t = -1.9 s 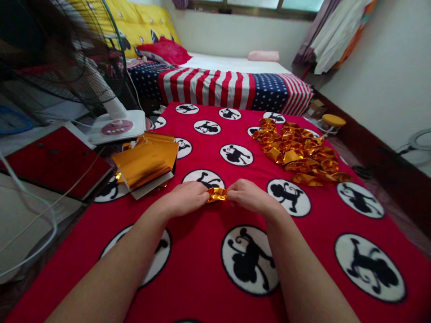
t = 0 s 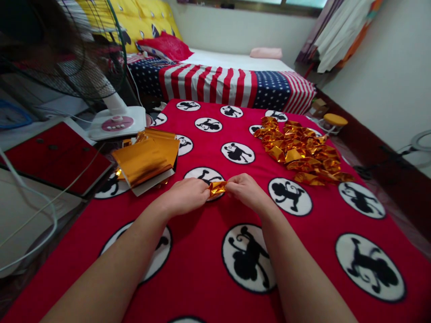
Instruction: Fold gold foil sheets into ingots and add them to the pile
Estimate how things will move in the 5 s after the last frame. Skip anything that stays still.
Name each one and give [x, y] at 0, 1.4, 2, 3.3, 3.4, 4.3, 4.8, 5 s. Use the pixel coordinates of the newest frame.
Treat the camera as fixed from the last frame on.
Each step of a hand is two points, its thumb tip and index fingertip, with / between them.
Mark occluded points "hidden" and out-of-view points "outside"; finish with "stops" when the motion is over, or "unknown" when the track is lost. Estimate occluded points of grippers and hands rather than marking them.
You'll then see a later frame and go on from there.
left hand: [209, 190]/[205, 198] [209, 178]/[204, 191] [211, 177]/[207, 186] [213, 180]/[207, 187] [213, 180]/[207, 187] [211, 177]/[208, 184] [212, 176]/[211, 184] [212, 178]/[210, 188]
right hand: [229, 188]/[231, 196] [226, 185]/[223, 177] [226, 184]/[227, 190] [226, 189]/[233, 195] [226, 189]/[233, 195] [224, 182]/[229, 190] stops

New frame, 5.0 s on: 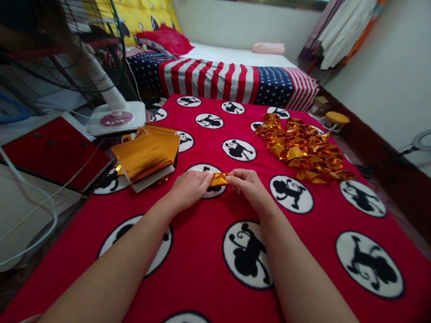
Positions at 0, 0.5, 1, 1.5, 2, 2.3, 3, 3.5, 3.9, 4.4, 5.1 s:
folded gold foil ingot: [219, 179] [220, 177] [220, 178] [221, 178] [218, 173] [218, 173] [217, 175] [215, 174] [216, 171] stops
left hand: [213, 174]/[210, 185] [215, 171]/[211, 186] [216, 170]/[218, 183] [217, 172]/[216, 188] [211, 168]/[209, 177] [210, 170]/[209, 177] [209, 170]/[205, 176] [208, 170]/[205, 175] [208, 167]/[204, 172] [215, 171]/[213, 176] [211, 167]/[209, 172]
right hand: [225, 177]/[231, 185] [227, 177]/[235, 186] [227, 178]/[236, 186] [229, 176]/[235, 185] [227, 173]/[226, 179] [228, 172]/[225, 177] [227, 175]/[225, 181] [224, 176]/[223, 183] [225, 173]/[223, 176] [230, 170]/[226, 173] [230, 173]/[227, 177]

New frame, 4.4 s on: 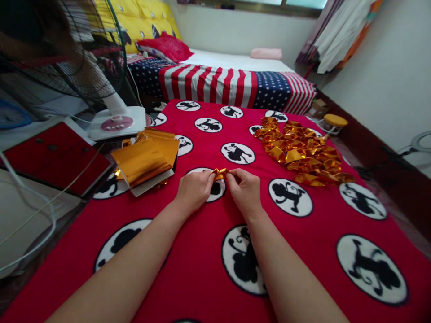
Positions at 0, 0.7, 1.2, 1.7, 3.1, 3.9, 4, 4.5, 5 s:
left hand: [214, 174]/[212, 179] [210, 171]/[208, 175] [211, 174]/[209, 180] [209, 172]/[208, 182] [211, 175]/[211, 178] [220, 176]/[217, 179] [221, 179]/[217, 183] [213, 171]/[211, 160] [211, 173]/[214, 172]
right hand: [229, 174]/[225, 177] [229, 176]/[226, 181] [231, 176]/[231, 185] [228, 174]/[231, 188] [231, 174]/[229, 174] [230, 177]/[226, 186] [228, 177]/[226, 186] [225, 183]/[226, 192] [227, 179]/[221, 179]

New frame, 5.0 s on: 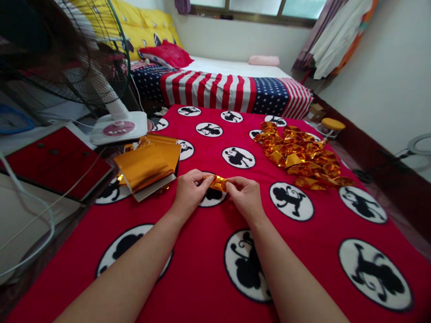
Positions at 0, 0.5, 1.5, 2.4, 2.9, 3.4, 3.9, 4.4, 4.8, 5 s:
left hand: [213, 177]/[215, 176] [214, 176]/[215, 176] [210, 179]/[211, 183] [212, 176]/[213, 185] [214, 175]/[217, 185] [213, 176]/[215, 185] [214, 175]/[216, 186] [211, 176]/[211, 181] stops

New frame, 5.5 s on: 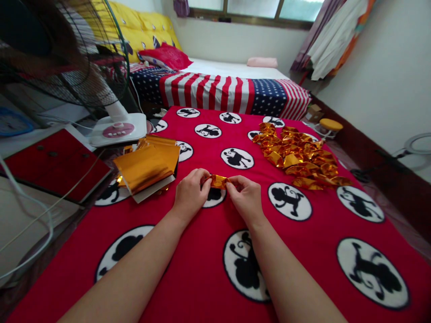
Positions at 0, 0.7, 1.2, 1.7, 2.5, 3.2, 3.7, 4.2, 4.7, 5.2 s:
folded gold foil ingot: [218, 181] [217, 182] [218, 182] [217, 185] [218, 181] [220, 177] [221, 184] [223, 177] [222, 172] [223, 177]
left hand: [210, 180]/[210, 178] [212, 177]/[211, 181] [212, 177]/[211, 181] [212, 177]/[211, 181] [211, 174]/[209, 180] [211, 174]/[212, 181] [205, 175]/[212, 172] [213, 179]/[211, 171] [210, 175]/[210, 165] [205, 174]/[204, 164]
right hand: [229, 183]/[225, 183] [229, 184]/[224, 184] [229, 184]/[224, 184] [229, 185]/[224, 185] [227, 182]/[224, 183] [230, 179]/[228, 175] [233, 177]/[233, 176] [238, 173]/[233, 177] [236, 175]/[231, 172] [239, 177]/[237, 172]

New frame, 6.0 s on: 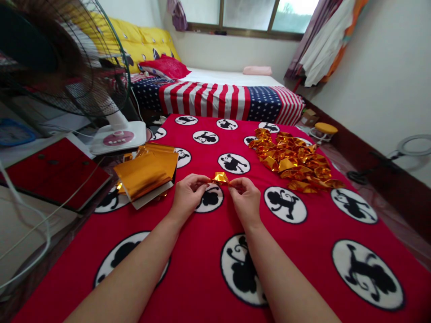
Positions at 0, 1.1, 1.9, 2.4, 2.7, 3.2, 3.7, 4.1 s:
folded gold foil ingot: [220, 179] [220, 180] [221, 177] [219, 181] [228, 176] [245, 168] [250, 160] [287, 140]
right hand: [231, 185]/[231, 185] [235, 182]/[233, 186] [232, 182]/[232, 183] [233, 181]/[233, 181] [238, 183]/[238, 181] [249, 179]/[251, 178] [257, 163]/[260, 164] [293, 138]/[293, 137]

